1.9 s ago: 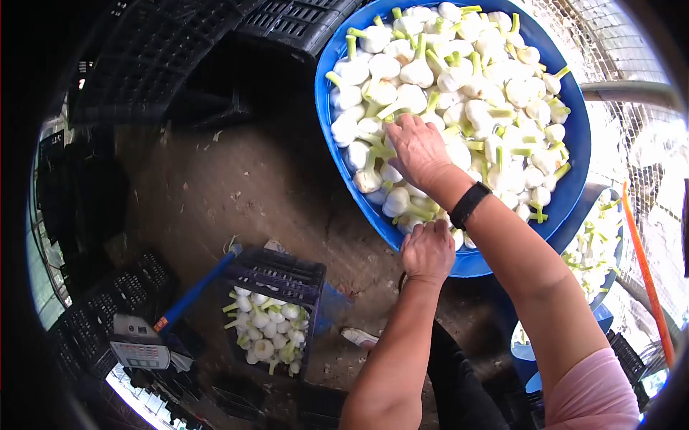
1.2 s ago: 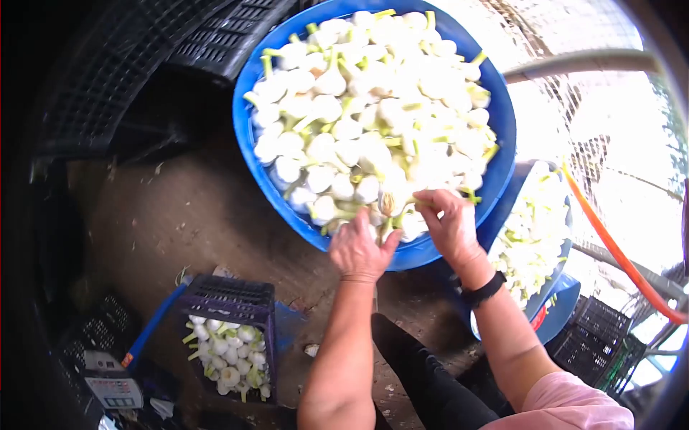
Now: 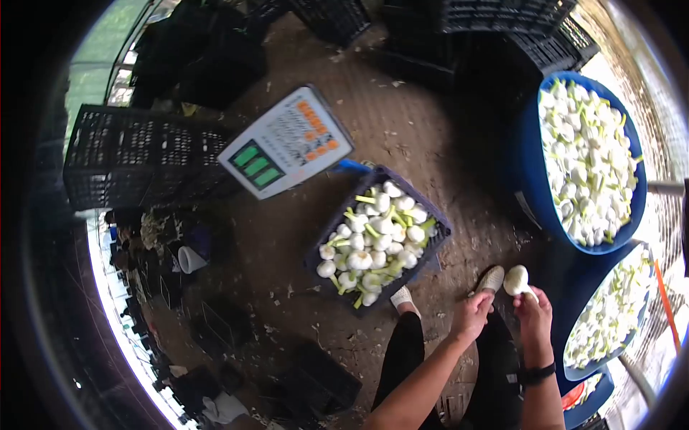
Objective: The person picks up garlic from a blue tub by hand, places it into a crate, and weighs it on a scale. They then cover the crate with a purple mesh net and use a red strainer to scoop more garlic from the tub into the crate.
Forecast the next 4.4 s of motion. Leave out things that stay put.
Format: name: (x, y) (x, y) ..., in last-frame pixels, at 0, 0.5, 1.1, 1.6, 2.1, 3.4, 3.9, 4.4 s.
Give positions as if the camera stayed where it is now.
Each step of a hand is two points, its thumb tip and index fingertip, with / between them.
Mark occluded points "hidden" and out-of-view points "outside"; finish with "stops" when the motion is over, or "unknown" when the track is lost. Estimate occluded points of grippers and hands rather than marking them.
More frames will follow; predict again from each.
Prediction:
white garlic bulb with green stem: (517, 281) (460, 317) (534, 275) (592, 225) hidden hidden hidden hidden
small white garlic bulb: hidden hidden hidden hidden hidden (570, 198) (423, 243) hidden
left hand: (493, 302)/(492, 300) (447, 313)/(449, 303) (508, 259)/(502, 247) (544, 163)/(525, 167) (546, 154)/(529, 164) (524, 197)/(521, 200) (402, 357)/(392, 350) (393, 354)/(383, 351)
right hand: (530, 293)/(525, 289) (473, 328)/(470, 324) (543, 290)/(540, 286) (603, 235)/(602, 231) (565, 186)/(563, 177) (569, 209)/(575, 184) (427, 257)/(424, 233) (426, 327)/(427, 306)

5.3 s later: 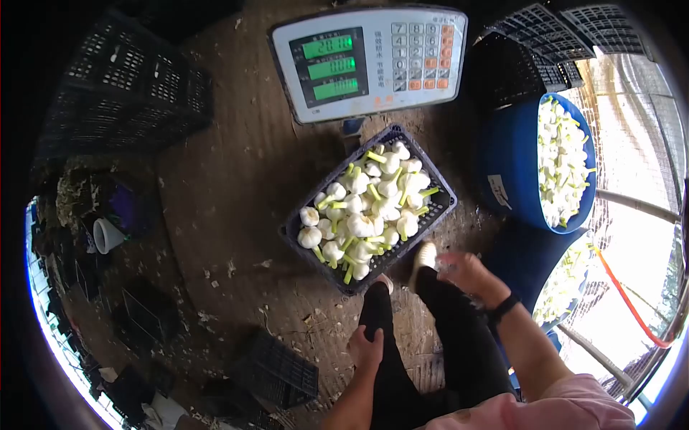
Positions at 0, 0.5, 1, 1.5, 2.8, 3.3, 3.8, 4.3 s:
black plastic crate of garlic: (368, 210) (366, 210) (368, 211) (296, 233) (175, 172) (176, 174) (175, 165) (176, 163)
purple mesh net: (368, 204) (363, 206) (366, 208) (305, 227) (179, 171) (180, 173) (178, 163) (178, 161)
left hand: (378, 330)/(360, 327) (308, 264)/(303, 267) (319, 254)/(316, 260) (217, 262)/(219, 269) (133, 178)/(135, 182) (134, 177)/(137, 180) (132, 181)/(135, 183) (121, 176)/(120, 175)
right hand: (442, 275)/(442, 259) (428, 168)/(434, 155) (425, 162)/(427, 163) (361, 186)/(360, 185) (186, 142)/(187, 142) (193, 142)/(200, 141) (188, 151)/(190, 148) (184, 159)/(190, 147)

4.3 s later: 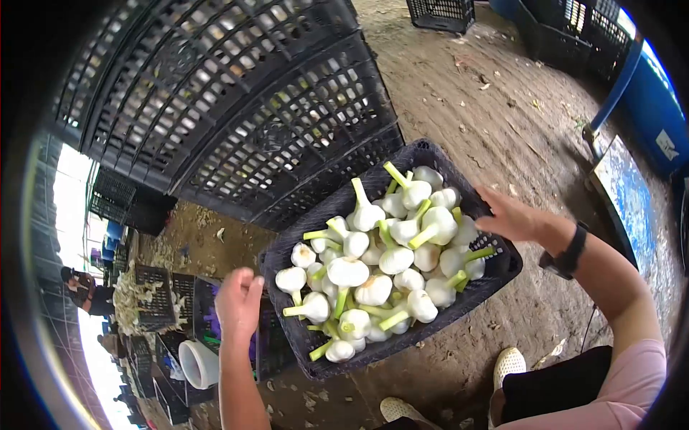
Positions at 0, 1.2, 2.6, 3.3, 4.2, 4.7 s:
left hand: (258, 281)/(253, 280) (275, 313)/(271, 316) (257, 383)/(251, 379) (280, 367)/(280, 365) outside (274, 333)/(285, 330)
right hand: (481, 222)/(475, 200) (506, 240)/(499, 208) (504, 246)/(502, 225) (478, 286)/(473, 272) (521, 208)/(517, 204) (511, 240)/(502, 249)

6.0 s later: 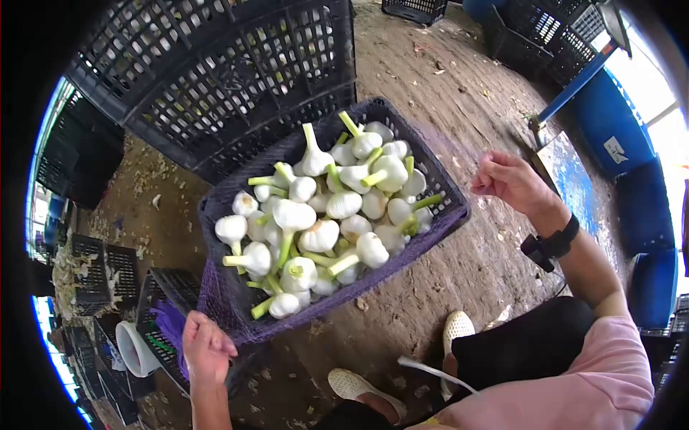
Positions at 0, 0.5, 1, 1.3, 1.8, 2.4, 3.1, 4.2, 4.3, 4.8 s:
purple mesh net: (328, 236) (310, 225) (309, 226) (310, 225) (311, 225) (322, 223) (291, 153) (334, 179) (343, 182) (340, 190)
left hand: (203, 318)/(205, 322) (172, 289)/(162, 288) (271, 342)/(262, 335) (249, 339)/(247, 339) (225, 307)/(224, 309) (189, 229)/(212, 248) (164, 185)/(169, 188) (370, 203)/(321, 122) (376, 198)/(345, 129) (350, 158)/(353, 155)
right hand: (485, 159)/(487, 171) (430, 136)/(434, 141) (335, 322)/(298, 281) (294, 332)/(277, 320) (250, 291)/(251, 286) (410, 75)/(421, 84) (383, 83)/(386, 88) (360, 158)/(361, 154) (358, 156)/(359, 156) (379, 223)/(348, 141)

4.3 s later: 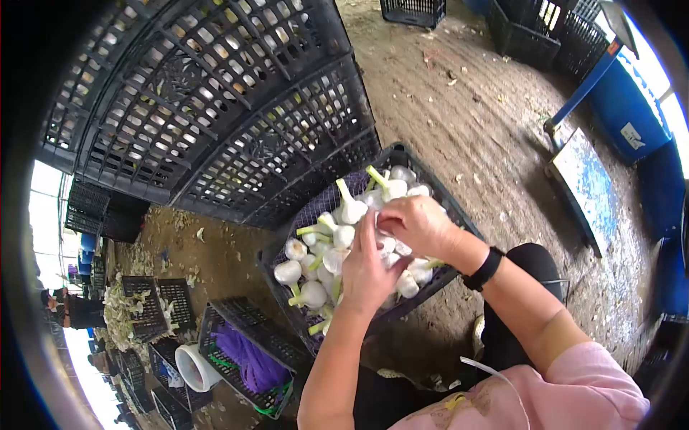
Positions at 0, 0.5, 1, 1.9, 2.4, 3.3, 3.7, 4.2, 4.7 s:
purple mesh net: (377, 228) (379, 233) (366, 228) (355, 238) (367, 230) (359, 231) (335, 225) (342, 223) (356, 238)
left hand: (404, 257)/(374, 210) (382, 232)/(384, 228) (367, 308)/(317, 235) (375, 229)/(375, 221) (343, 272)/(298, 213) (351, 233)/(353, 219) (339, 216)/(345, 215) (348, 220)/(348, 208) (389, 249)/(375, 227)
right hand: (387, 227)/(389, 225) (409, 269)/(377, 206) (374, 225)/(362, 216) (363, 270)/(342, 236) (366, 236)/(356, 234) (374, 246)/(364, 205) (391, 304)/(371, 277) (382, 258)/(378, 248) (367, 234)/(362, 226)

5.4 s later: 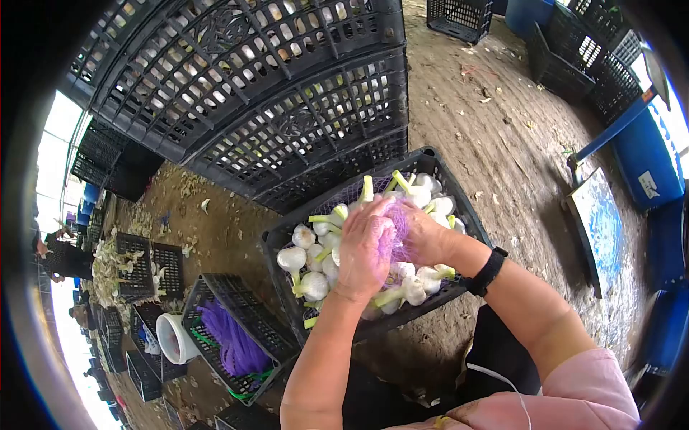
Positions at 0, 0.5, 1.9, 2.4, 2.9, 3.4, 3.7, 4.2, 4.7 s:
purple mesh net: (390, 224) (395, 220) (414, 222) (393, 212) (389, 211) (391, 216) (391, 214) (392, 218) (398, 208)
white zip tie: (508, 383) (508, 383) (508, 383) (508, 383) (390, 223) (345, 281) (372, 290) (332, 210) (359, 228)
left hand: (390, 227)/(391, 217) (401, 243)/(388, 201) (408, 236)/(400, 216) outside (309, 281)/(317, 279) (329, 282)/(326, 265) (359, 300)/(355, 280) (329, 235)/(332, 236) (358, 234)/(352, 230)
right hand: (384, 254)/(367, 218) (380, 239)/(372, 231) (378, 230)/(359, 224) (378, 225)/(375, 246) (381, 225)/(372, 243) (379, 224)/(368, 243) (378, 224)/(368, 243) (376, 230)/(359, 222) (381, 218)/(364, 225)

